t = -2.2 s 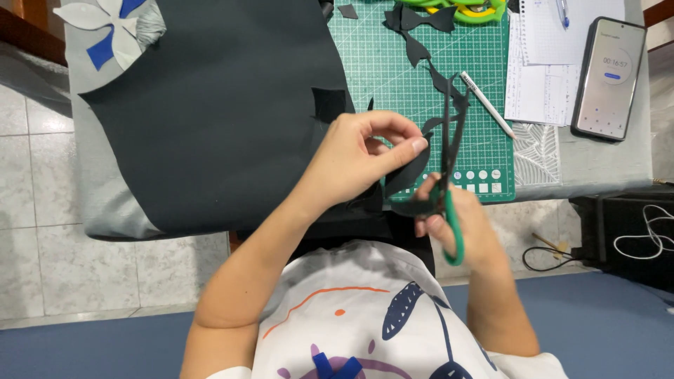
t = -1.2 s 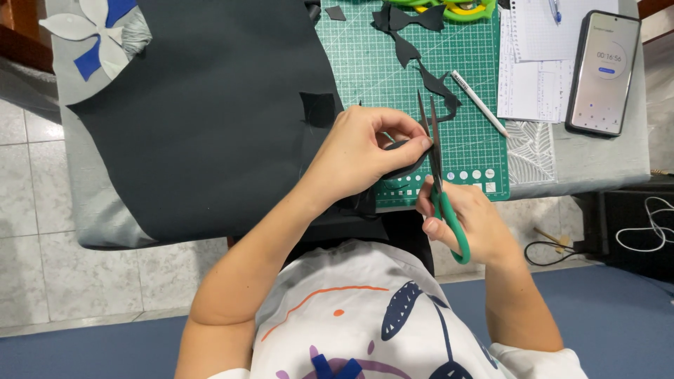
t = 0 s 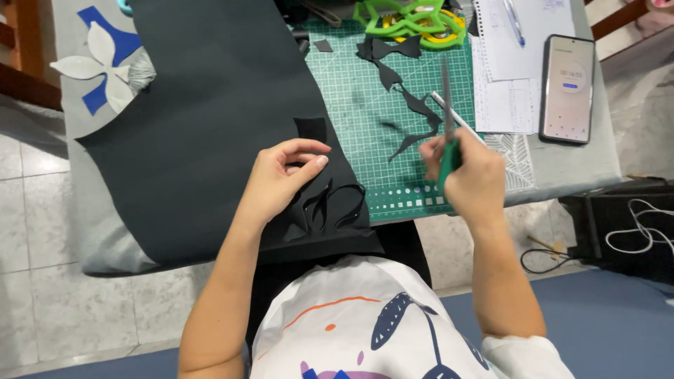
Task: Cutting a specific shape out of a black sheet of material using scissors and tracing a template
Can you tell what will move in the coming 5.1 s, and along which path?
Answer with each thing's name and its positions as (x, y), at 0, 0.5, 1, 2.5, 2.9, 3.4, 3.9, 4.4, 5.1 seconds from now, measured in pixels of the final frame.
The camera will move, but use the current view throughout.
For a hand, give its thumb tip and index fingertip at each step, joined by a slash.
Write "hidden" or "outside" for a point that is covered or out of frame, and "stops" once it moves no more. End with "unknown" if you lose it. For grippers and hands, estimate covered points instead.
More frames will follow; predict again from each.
green-handled scissors: (450, 139) (439, 200) (588, 72) (560, 26) (531, 59) (533, 45) (571, 116) (432, 157) (393, 139)
black bow cutout with pointed ends: (300, 195) (387, 209) (537, 99) (522, 95) (507, 108) (463, 79) (509, 100) stops
small black bow cutout: (396, 47) (396, 47) (396, 47) (372, 46) (381, 35) hidden hidden hidden hidden
black strip with traced outline: (312, 139) (312, 139) (312, 139) (312, 139) (312, 139) (312, 139) (312, 139) (293, 163) (245, 142)
left hand: (323, 162)/(323, 147) (398, 199)/(385, 170) (329, 239)/(333, 235) (362, 51)/(362, 55) (383, 38)/(373, 43) (418, 64)/(438, 22) (228, 160)/(224, 141) (302, 118)/(295, 109) (252, 110)/(274, 102)
right hand: (420, 151)/(435, 158) (381, 226)/(400, 213) (543, 85)/(553, 72) (545, 52)/(552, 45) (494, 81)/(514, 78) (474, 58)/(506, 58) (522, 118)/(548, 123) (395, 186)/(412, 174) (358, 174)/(379, 167)

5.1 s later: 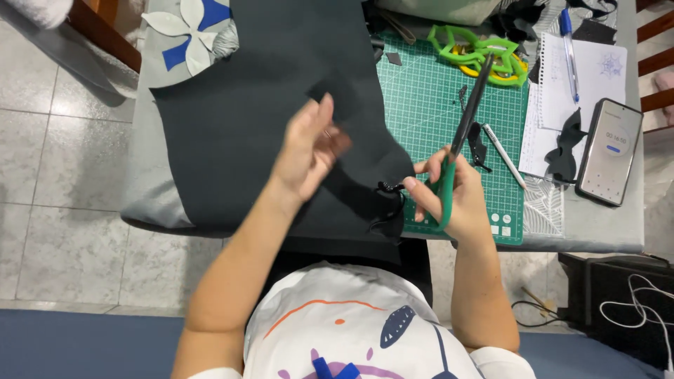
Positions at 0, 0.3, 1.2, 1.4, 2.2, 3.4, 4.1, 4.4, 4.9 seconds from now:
green-handled scissors: (453, 158) (443, 165) (414, 218) (415, 217) (442, 209) (509, 160) (466, 181) (420, 231) (418, 219)
black strip with traced outline: (342, 126) (355, 154) (370, 169) (368, 174) (410, 162) (370, 149) (389, 139) (393, 125) (402, 129)
left hand: (334, 101)/(351, 98) (397, 176)/(390, 186) (407, 175)/(400, 186) (415, 183)/(407, 214) (447, 169)/(431, 188) (397, 198)/(397, 194) (402, 179)/(399, 178) (406, 171)/(398, 175) (411, 180)/(403, 188)
right hand: (410, 183)/(431, 181) (407, 188)/(427, 183) (393, 265)/(387, 245) (391, 257)/(389, 242) (409, 230)/(413, 235) (458, 191)/(481, 186) (432, 207)/(434, 205) (411, 272)/(400, 258) (402, 268)/(398, 241)

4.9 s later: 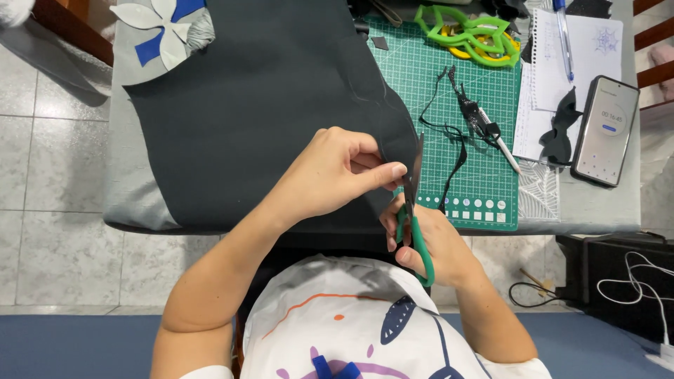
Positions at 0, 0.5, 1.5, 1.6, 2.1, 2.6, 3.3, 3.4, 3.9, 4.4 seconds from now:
green-handled scissors: (410, 208) (412, 210) (417, 212) (417, 213) (417, 215) (416, 215) (421, 217) stops
black strip with traced outline: (388, 116) (387, 116) (386, 117) (377, 118) (368, 126) (374, 126) (376, 126) (377, 125) (384, 121) (388, 120)
left hand: (399, 170)/(391, 178) (396, 173)/(393, 179) (399, 169)/(396, 160) (404, 172)/(399, 168) (407, 179)/(398, 188) (405, 173)/(399, 177) (398, 177)/(393, 179) (400, 178)/(396, 176) stops
right hand: (394, 260)/(390, 232) (396, 259)/(397, 237) (400, 255)/(397, 244) (402, 255)/(394, 243) (407, 261)/(387, 241) (401, 255)/(392, 248) (405, 260)/(401, 251) (404, 259)/(401, 253) (408, 258)/(398, 246) (406, 260)/(405, 253)

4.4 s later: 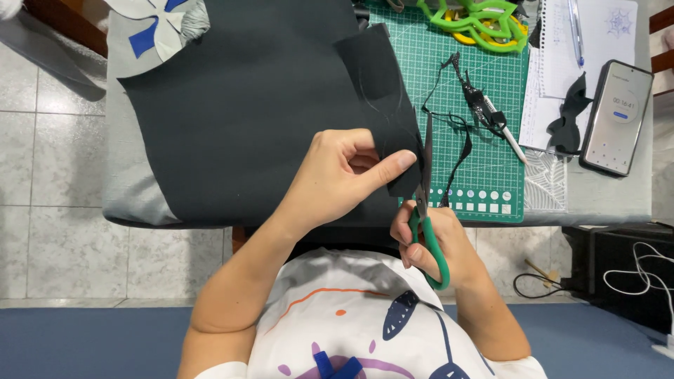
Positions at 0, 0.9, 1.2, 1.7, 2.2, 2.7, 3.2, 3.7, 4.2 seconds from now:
green-handled scissors: (423, 207) (427, 211) (427, 209) (426, 210) (424, 207) (425, 209) (426, 209) (428, 210) (429, 230)
black strip with traced outline: (388, 108) (407, 124) (412, 133) (409, 138) (409, 152) (412, 155) (411, 155) (416, 157) (420, 176)
left hand: (405, 163)/(401, 164) (403, 166)/(398, 170) (407, 170)/(403, 176) (405, 170)/(393, 178) (403, 172)/(398, 179) (405, 179)/(402, 185) (406, 167)/(403, 173) (411, 155)/(411, 157) (411, 173)/(408, 176)
right hand: (406, 253)/(406, 246) (410, 255)/(416, 248) (409, 260)/(403, 238) (407, 250)/(418, 246) (409, 259)/(408, 240) (412, 257)/(411, 240) (411, 251)/(421, 241) (410, 249)/(419, 247) (404, 253)/(396, 240)

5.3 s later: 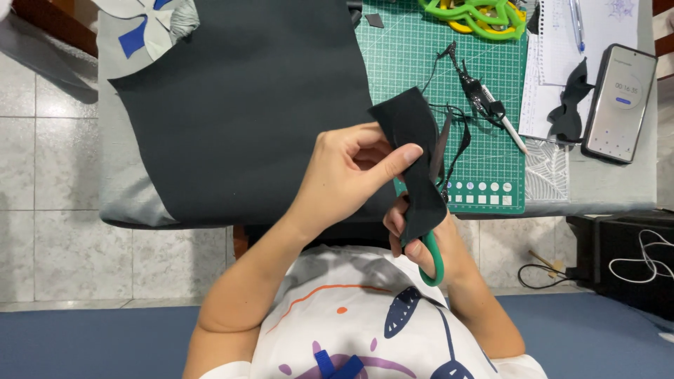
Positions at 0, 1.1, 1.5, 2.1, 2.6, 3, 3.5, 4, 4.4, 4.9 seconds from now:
green-handled scissors: (430, 226) (429, 227) (432, 225) (431, 211) (428, 204) stops
black strip with traced outline: (417, 166) (410, 166) (410, 170) (409, 174) (404, 176) (401, 189) (398, 184) (395, 193) (396, 188) (396, 196)
left hand: (414, 151)/(406, 164) (417, 146)/(403, 163) (417, 156)/(404, 169) (414, 160)/(404, 172) (410, 162)/(402, 165) (421, 165)/(412, 167) (417, 158)/(411, 154) (410, 164)/(407, 163) (417, 156)/(415, 158) (421, 169)/(418, 175)
right hand: (400, 246)/(398, 240) (407, 240)/(392, 228) (411, 244)/(403, 235) (423, 240)/(398, 241) (407, 237)/(409, 246) (411, 237)/(411, 228) (408, 247)/(414, 244) (416, 252)/(409, 238) (413, 248)/(415, 240) (416, 248)/(416, 235)

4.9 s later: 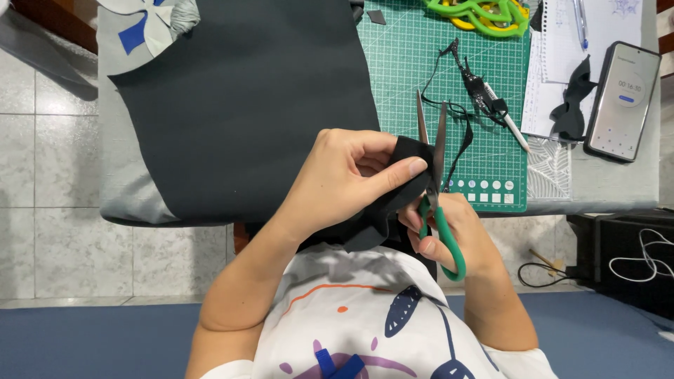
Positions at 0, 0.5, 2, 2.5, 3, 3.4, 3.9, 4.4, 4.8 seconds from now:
green-handled scissors: (434, 200) (435, 200) (494, 129) (500, 115) (511, 115) (494, 129) (446, 201) (427, 201) (428, 202)
black strip with traced outline: (398, 195) (398, 195) (456, 141) (404, 147) (453, 111) (424, 123) (401, 88) (418, 93) (421, 87)
left hand: (423, 167)/(420, 173) (424, 166)/(422, 167) (469, 118)/(459, 117) (434, 117)/(454, 90) (441, 138)/(430, 122) (420, 128)/(413, 151) (406, 139)/(404, 150) (410, 158)/(405, 166) (416, 162)/(411, 173)
right hand: (418, 246)/(417, 233) (414, 242)/(424, 236) (455, 150)/(462, 166) (461, 140)/(462, 147) (452, 136)/(455, 148) (448, 140)/(446, 150) (436, 257)/(408, 227) (403, 254)/(403, 223) (403, 257)/(406, 225)

